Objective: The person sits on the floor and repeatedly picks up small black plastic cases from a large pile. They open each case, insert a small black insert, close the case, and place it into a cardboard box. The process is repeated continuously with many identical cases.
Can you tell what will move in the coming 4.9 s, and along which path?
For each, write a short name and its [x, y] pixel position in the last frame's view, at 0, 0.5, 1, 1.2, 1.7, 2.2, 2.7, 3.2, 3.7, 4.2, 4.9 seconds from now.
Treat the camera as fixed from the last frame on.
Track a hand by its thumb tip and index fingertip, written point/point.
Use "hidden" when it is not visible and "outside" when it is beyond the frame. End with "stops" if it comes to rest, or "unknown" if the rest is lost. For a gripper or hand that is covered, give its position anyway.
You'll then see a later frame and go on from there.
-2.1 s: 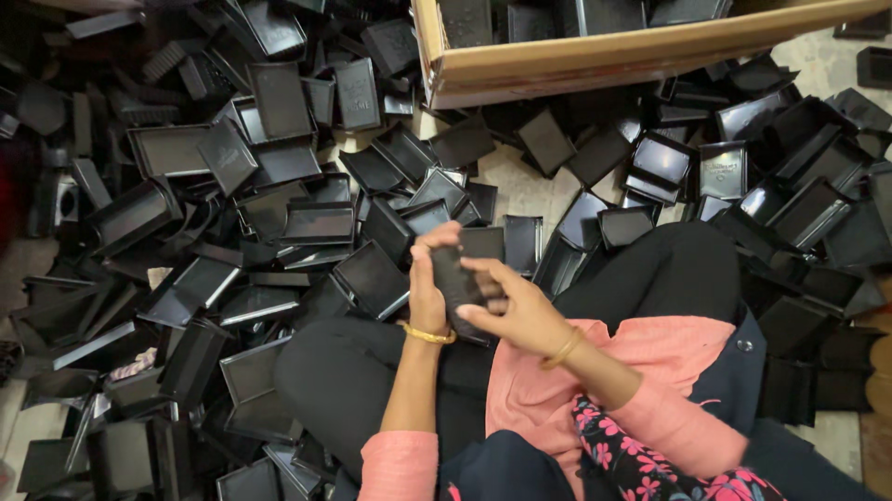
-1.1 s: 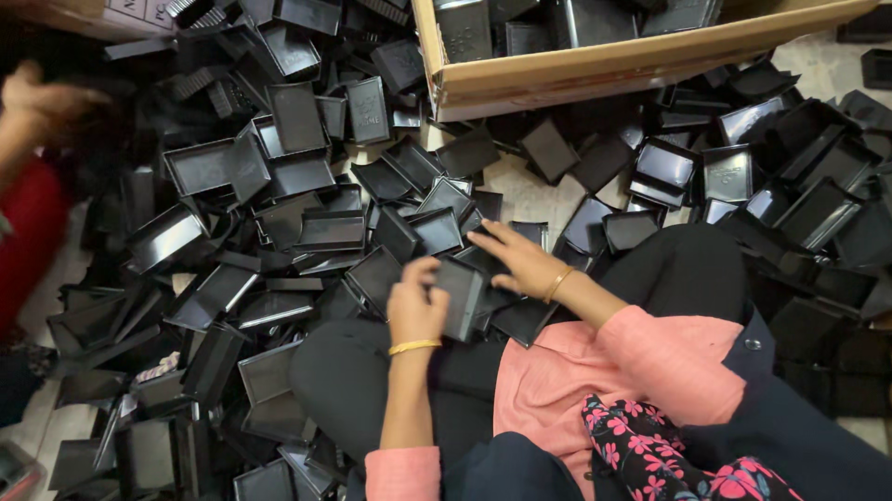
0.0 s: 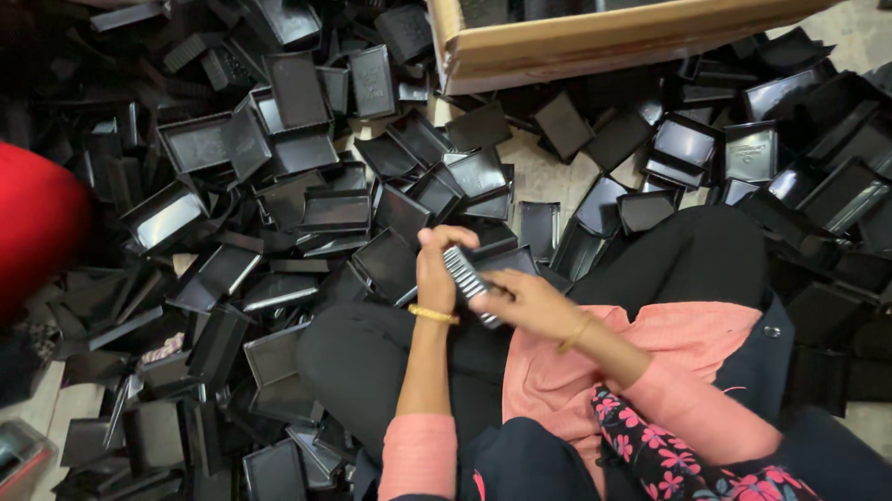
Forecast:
black plastic case: [471, 285] [450, 236] hidden hidden hidden hidden hidden hidden hidden hidden hidden
black ribbed case half: hidden hidden hidden hidden hidden [461, 252] [468, 273] [468, 268] [463, 283] hidden hidden
black plastic case half: hidden hidden hidden hidden hidden [513, 240] [500, 260] [482, 265] [466, 293] hidden hidden
left hand: [420, 232]/[468, 242] [379, 225]/[407, 227] [256, 212]/[244, 195] [251, 205]/[245, 190] [383, 225]/[394, 195] [406, 249]/[436, 215] [437, 237]/[470, 222] [427, 239]/[460, 219] [412, 248]/[425, 263] [381, 193]/[365, 192] [391, 238]/[414, 208]
right hand: [475, 311]/[477, 280] [479, 251]/[524, 250] [512, 288]/[503, 273] [504, 286]/[498, 250] [488, 247]/[461, 213] [525, 270]/[528, 204] [489, 287]/[503, 237] [477, 301]/[480, 249] [481, 309]/[482, 275] [508, 188]/[483, 138] [546, 231]/[547, 182]

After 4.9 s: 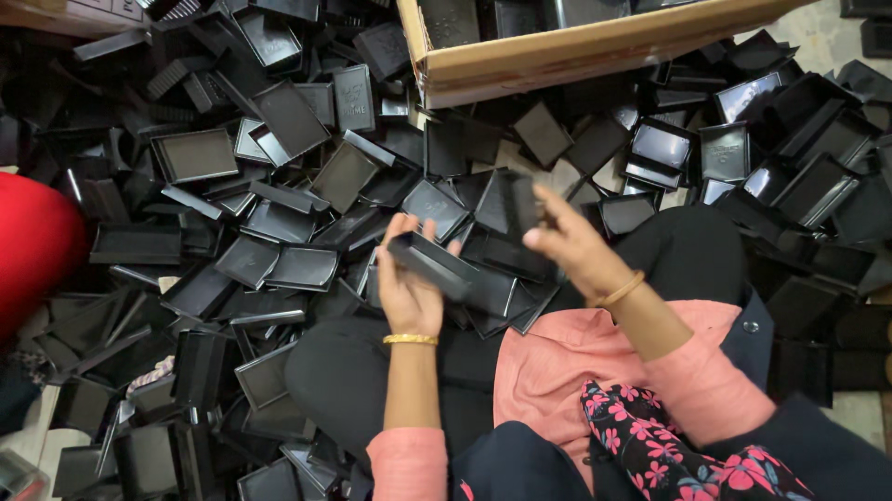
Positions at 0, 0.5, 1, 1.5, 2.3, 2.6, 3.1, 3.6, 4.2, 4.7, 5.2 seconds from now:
black ribbed case half: [432, 266] [453, 270] [458, 276] hidden hidden hidden hidden hidden hidden hidden hidden
black plastic case half: [511, 206] [473, 263] [461, 288] hidden hidden hidden hidden hidden hidden hidden hidden
black ribbed case half: hidden hidden hidden hidden [432, 255] [432, 261] [450, 274] hidden hidden hidden hidden
black plastic case half: hidden hidden hidden hidden [461, 216] [451, 244] [456, 287] hidden hidden hidden hidden
black plastic case half: hidden hidden hidden hidden hidden hidden hidden hidden [416, 254] [460, 258] [464, 272]
black ribbed case half: hidden hidden hidden hidden [529, 196] [529, 196] [529, 196] [529, 196] [510, 193] [470, 249] [468, 263]
left hand: [377, 251]/[399, 219] [419, 243]/[444, 220] [406, 241]/[424, 254] [405, 254]/[382, 223] [369, 227]/[403, 190] [379, 238]/[411, 208] [383, 243]/[418, 263] [494, 207]/[462, 175] [362, 246]/[385, 209] [421, 228]/[444, 201] [414, 228]/[424, 236]
right hand: [529, 236]/[529, 188] [468, 299]/[472, 241] [470, 306]/[481, 274] [431, 192]/[425, 160] [473, 263]/[477, 210] [453, 295]/[449, 245] [468, 307]/[470, 272] [539, 140]/[536, 139] [494, 221]/[520, 164] [467, 291]/[473, 226] [486, 293]/[479, 267]

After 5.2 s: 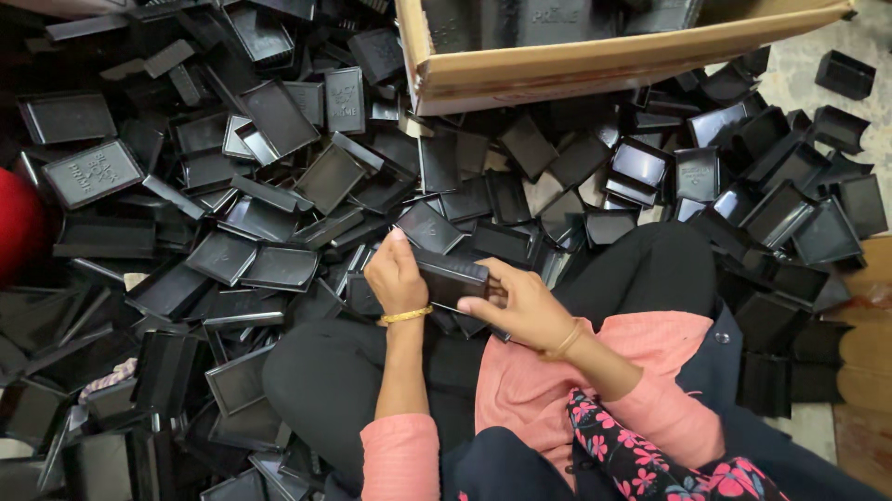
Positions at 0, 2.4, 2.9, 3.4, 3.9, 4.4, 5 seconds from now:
open cardboard box: [606, 47] outside outside outside outside outside outside

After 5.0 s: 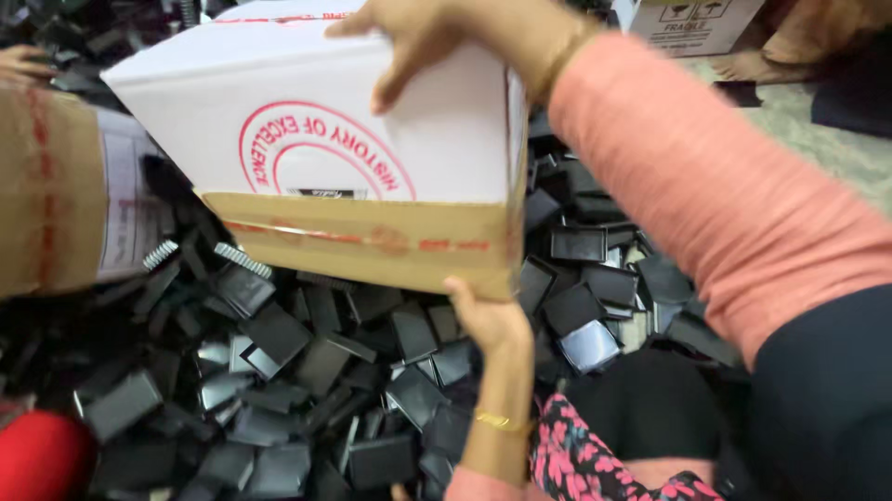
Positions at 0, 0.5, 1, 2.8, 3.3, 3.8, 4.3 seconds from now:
open cardboard box: [341, 153] [449, 316] [327, 124] [389, 371] stops
black plastic case half: hidden hidden hidden [329, 403] [329, 403] [350, 394] [381, 401]
left hand: [438, 275]/[440, 248] [524, 409]/[496, 365] [341, 185]/[333, 182] [319, 384]/[310, 367] [375, 362]/[378, 347] [362, 390]/[344, 383] [380, 425]/[332, 395]
right hand: [396, 105]/[351, 31] [638, 300]/[570, 150] unknown

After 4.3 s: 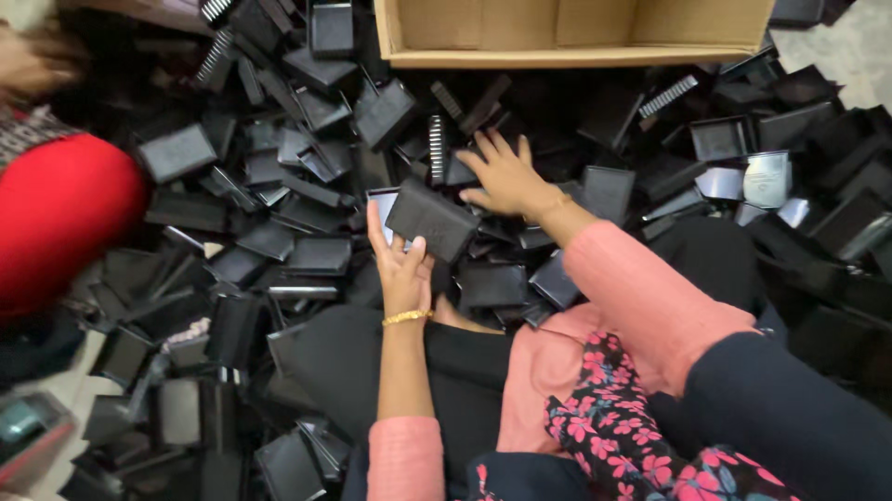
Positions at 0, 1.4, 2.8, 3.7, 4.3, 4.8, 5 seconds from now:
black plastic case half: [432, 221] [523, 342] [495, 310] [508, 151] [518, 29] stops
black plastic case half: hidden [551, 237] [496, 301] hidden hidden hidden hidden
black plastic case: hidden hidden hidden [474, 267] [498, 295] [505, 302] [497, 315]
left hand: [426, 244]/[383, 206] [502, 282]/[494, 284] [449, 265]/[465, 278] [470, 270]/[456, 227] [466, 258]/[498, 245] [478, 264]/[511, 261] [460, 260]/[483, 282]
right hand: [463, 201]/[456, 157] [554, 271]/[572, 219] [520, 332]/[515, 308] [580, 278]/[548, 251] [500, 313]/[506, 278] [503, 316]/[511, 303] [510, 324]/[504, 322]

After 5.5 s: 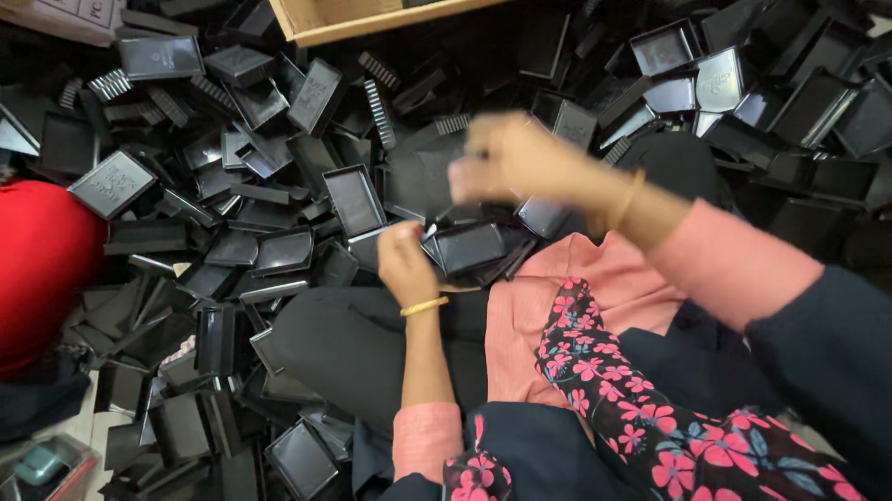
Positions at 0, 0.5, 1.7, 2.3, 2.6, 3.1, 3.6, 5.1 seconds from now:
black plastic case: [422, 178] hidden hidden outside outside hidden hidden hidden
black plastic case half: hidden [452, 242] [477, 266] [472, 155] [469, 91] outside stops
black plastic case half: hidden [527, 198] [484, 265] hidden hidden hidden hidden hidden
black ribbed case half: [369, 249] [369, 249] [369, 249] [368, 245] [367, 243] [365, 240] [465, 260] [492, 279]
black plastic case half: hidden hidden hidden hidden hidden hidden [492, 234] [501, 282]
left hand: [406, 231]/[421, 222] [440, 244]/[421, 219] [429, 228]/[441, 242] [397, 235]/[393, 223] [406, 250]/[396, 226] [336, 240]/[326, 208] [446, 227]/[462, 203] [451, 226]/[478, 232]
right hand: [467, 191]/[470, 168] [542, 203]/[540, 181] [504, 261]/[494, 268] [440, 122]/[433, 104] [461, 208]/[463, 171] [449, 209]/[448, 203] [494, 244]/[497, 228] [492, 268]/[485, 269]

